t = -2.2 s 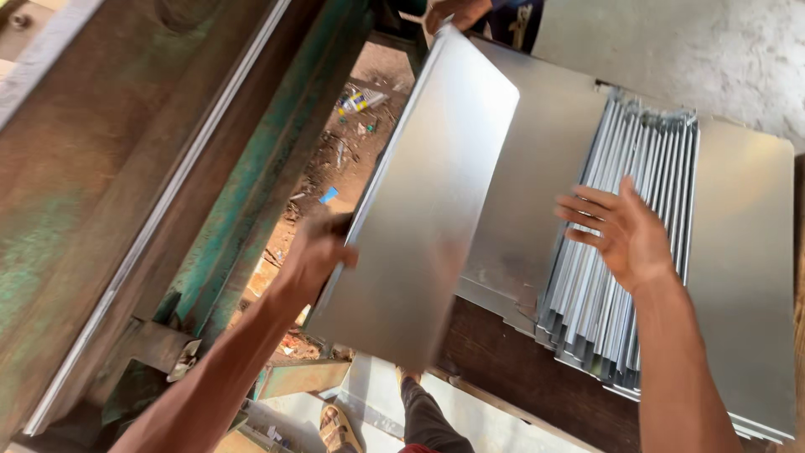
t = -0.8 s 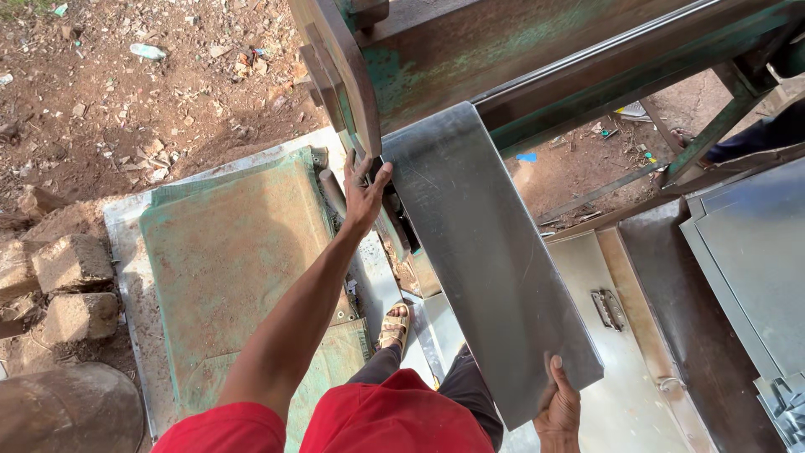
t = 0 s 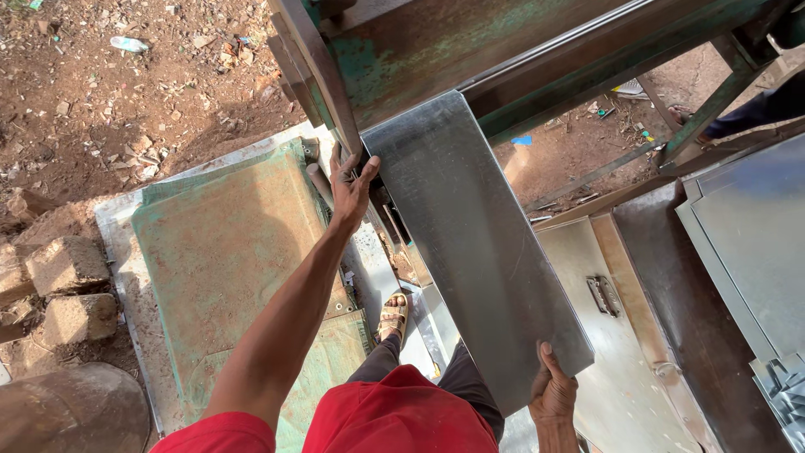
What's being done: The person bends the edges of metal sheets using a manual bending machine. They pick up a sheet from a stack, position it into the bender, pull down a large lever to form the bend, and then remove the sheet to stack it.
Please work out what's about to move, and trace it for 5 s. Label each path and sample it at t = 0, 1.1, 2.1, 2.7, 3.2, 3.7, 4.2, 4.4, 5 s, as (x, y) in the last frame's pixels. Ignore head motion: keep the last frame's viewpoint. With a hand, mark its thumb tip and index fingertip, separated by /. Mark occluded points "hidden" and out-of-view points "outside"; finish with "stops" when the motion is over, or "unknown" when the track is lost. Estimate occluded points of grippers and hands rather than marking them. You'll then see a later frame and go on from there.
narrow metal sheet with bent edge: (478, 249) (476, 248) (595, 207) outside outside hidden hidden hidden hidden
left hand: (374, 161)/(360, 154) (375, 158)/(367, 151) (439, 197)/(447, 140) (731, 302)/(691, 309) unknown
right hand: (546, 348)/(554, 338) (546, 344)/(551, 337) outside/(751, 164) (647, 340)/(669, 329) outside outside (637, 311)/(636, 301) (545, 307)/(542, 297) (581, 317)/(584, 306)

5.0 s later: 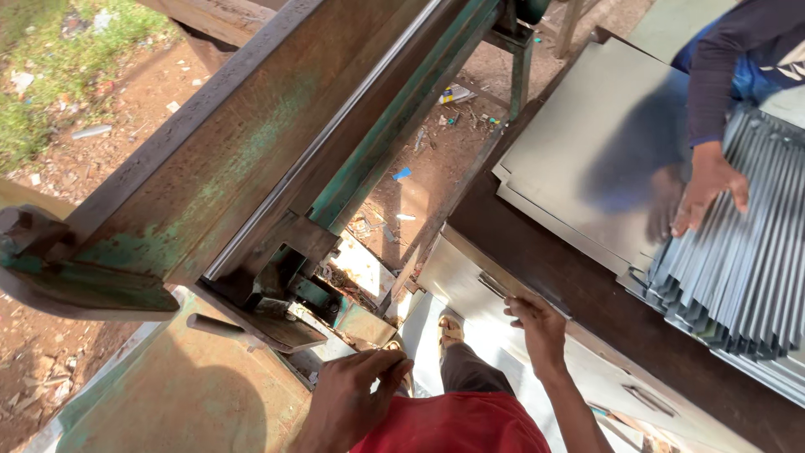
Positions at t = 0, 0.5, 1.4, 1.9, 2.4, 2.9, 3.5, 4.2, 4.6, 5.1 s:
bunch of notched metal sheets: (604, 151) (591, 166) (554, 212) (521, 187) (528, 189) (525, 184) (535, 201) (543, 176) (546, 145) (546, 145)
bunch of scratched notched metal sheets: hidden (690, 315) (690, 315) (690, 315) (690, 315) (690, 315) (690, 315) (690, 315) (755, 211) (749, 198)
left hand: (406, 364)/(402, 359) (389, 363)/(387, 350) (454, 262)/(453, 268) (430, 245)/(429, 250) (427, 175)/(420, 162) (456, 151)/(437, 144) (444, 192)/(440, 188) (473, 157)/(477, 137) (599, 246)/(589, 225) (605, 219)/(578, 228)
right hand: (514, 303)/(513, 290) (576, 248)/(561, 251) (504, 316)/(494, 319) (484, 284)/(472, 291) (520, 288)/(536, 278) (506, 276)/(533, 258) (523, 277)/(547, 263) (599, 383)/(622, 386) (735, 333)/(797, 344) (725, 303)/(761, 321)

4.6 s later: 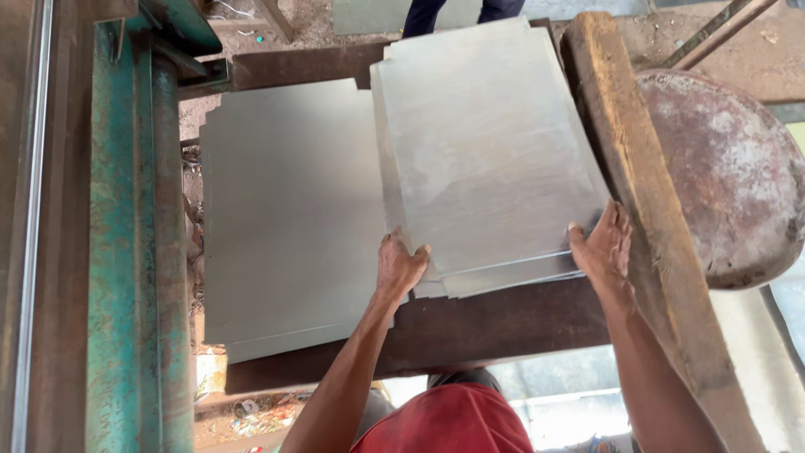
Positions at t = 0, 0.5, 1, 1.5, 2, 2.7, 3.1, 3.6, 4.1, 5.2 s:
bunch of scratched notched metal sheets: (491, 151) (477, 141) (435, 183) (266, 281) (226, 260) (281, 141) (281, 141) (281, 141) (281, 141) hidden
bunch of notched metal sheets with bright edge: hidden hidden hidden (522, 174) (522, 174) (522, 174) (502, 169) (528, 184) (447, 230) (340, 221)
left hand: (426, 248)/(406, 233) (413, 218)/(403, 238) (387, 230)/(383, 247) (222, 341)/(236, 351) (223, 300)/(220, 308) (272, 219)/(244, 224) (448, 265)/(424, 252) (427, 251)/(427, 264) (354, 264)/(345, 268) (273, 267)/(268, 280)
right hand: (573, 226)/(614, 199) (550, 205)/(582, 195) (557, 253)/(579, 247) (421, 318)/(425, 307) (412, 286)/(418, 268) (565, 248)/(576, 236) (621, 215)/(667, 196) (658, 217)/(665, 231) (559, 296)/(561, 301) (487, 270)/(499, 268)

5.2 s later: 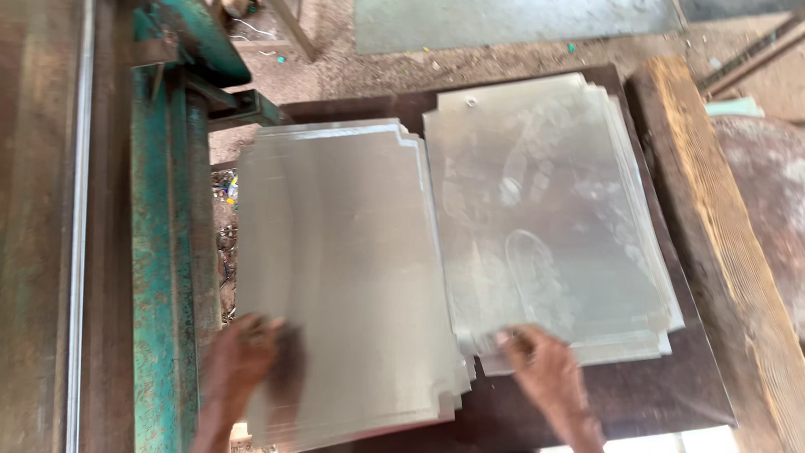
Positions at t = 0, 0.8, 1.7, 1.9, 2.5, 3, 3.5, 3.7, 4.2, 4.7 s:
bunch of notched metal sheets with bright edge: (346, 277) (309, 294) (294, 303) (287, 294) (337, 274) (337, 274) (337, 274) (337, 274) (337, 274) hidden
smudged notched metal sheets with holes: (547, 220) (547, 220) (547, 220) (547, 220) (547, 220) (573, 183) (585, 220) (587, 263) (373, 325) (344, 292)
left hand: (274, 326)/(267, 338) outside/(384, 385) (321, 405)/(351, 381) (316, 401)/(345, 373) (450, 312)/(428, 278) (463, 323)/(444, 284) (444, 290)/(431, 298) (452, 300)/(440, 311) (273, 378)/(265, 368) (242, 343)/(223, 348)
right hand: (499, 338)/(509, 334) (436, 403)/(438, 382) (404, 421)/(404, 381) (412, 393)/(400, 373) (595, 295)/(633, 273) (608, 265)/(615, 277) (677, 261)/(687, 267) (679, 307)/(682, 313) (486, 380)/(488, 396) (452, 375)/(465, 386)

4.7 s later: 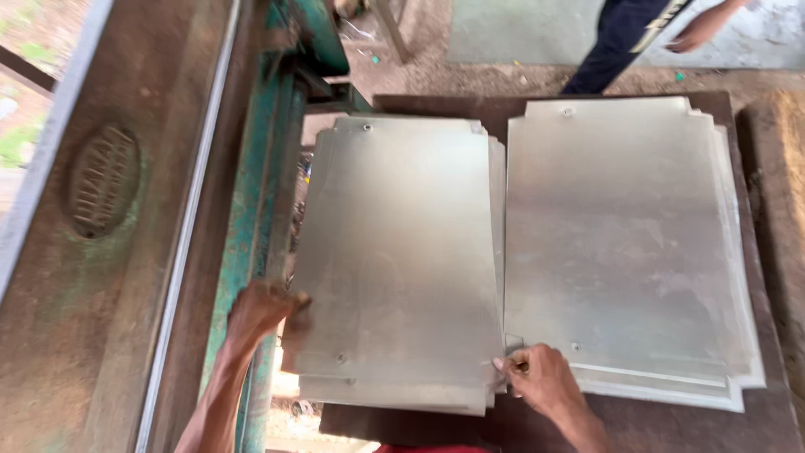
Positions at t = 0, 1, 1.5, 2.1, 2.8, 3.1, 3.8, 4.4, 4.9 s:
smudged notched metal sheets with holes: (400, 258) (375, 264) (375, 264) (375, 264) hidden hidden hidden hidden hidden
bunch of notched metal sheets with holes: (623, 245) (623, 245) (610, 227) (559, 284) (394, 257) (400, 245) (375, 256) hidden hidden
notched metal sheets with holes: hidden hidden hidden hidden (629, 207) (629, 207) (595, 211) (360, 245) (373, 268)
left hand: (300, 296)/(284, 298) (393, 264)/(380, 259) (490, 291)/(464, 264) (473, 307)/(467, 304) (313, 306)/(297, 314) (364, 340)/(340, 279) (550, 342)/(550, 335) (287, 411)/(274, 401) outside/(301, 452)
right hand: (492, 360)/(504, 373) (696, 353)/(688, 354) (684, 374)/(681, 380) (640, 433)/(636, 430) (486, 408)/(480, 418) (658, 344)/(652, 339) (646, 334)/(639, 333) (418, 432)/(405, 446) (343, 414)/(344, 392)

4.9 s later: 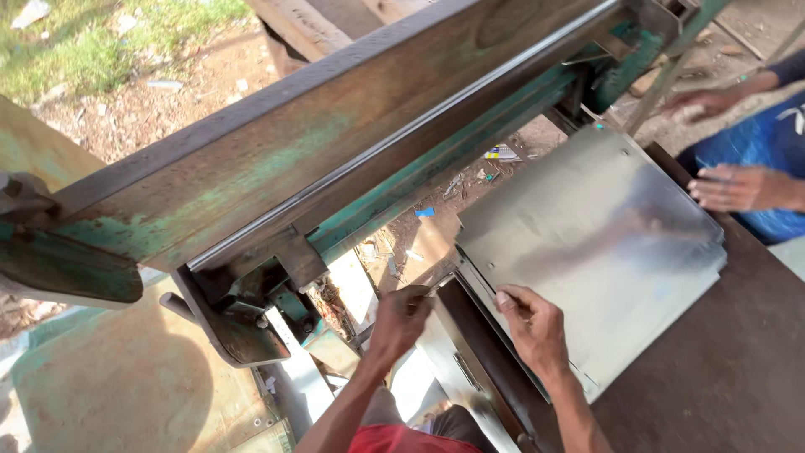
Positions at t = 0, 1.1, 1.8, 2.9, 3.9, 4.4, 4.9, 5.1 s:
long grooved steel die bar: (415, 128) (415, 128) (330, 164) (302, 167) (320, 168) (296, 173) (340, 199) (363, 194)
left hand: (428, 300)/(428, 289) (497, 271)/(470, 252) (183, 272)/(152, 243) (198, 282)/(191, 253) (253, 274)/(247, 247) (271, 304)/(263, 272) (260, 301)/(279, 300) (257, 302)/(269, 295)
right hand: (499, 296)/(499, 288) (478, 238)/(482, 239) (436, 362)/(434, 357) (349, 336)/(349, 322) (279, 267)/(258, 231) (275, 298)/(273, 250) (380, 221)/(381, 222) (376, 219)/(388, 227)

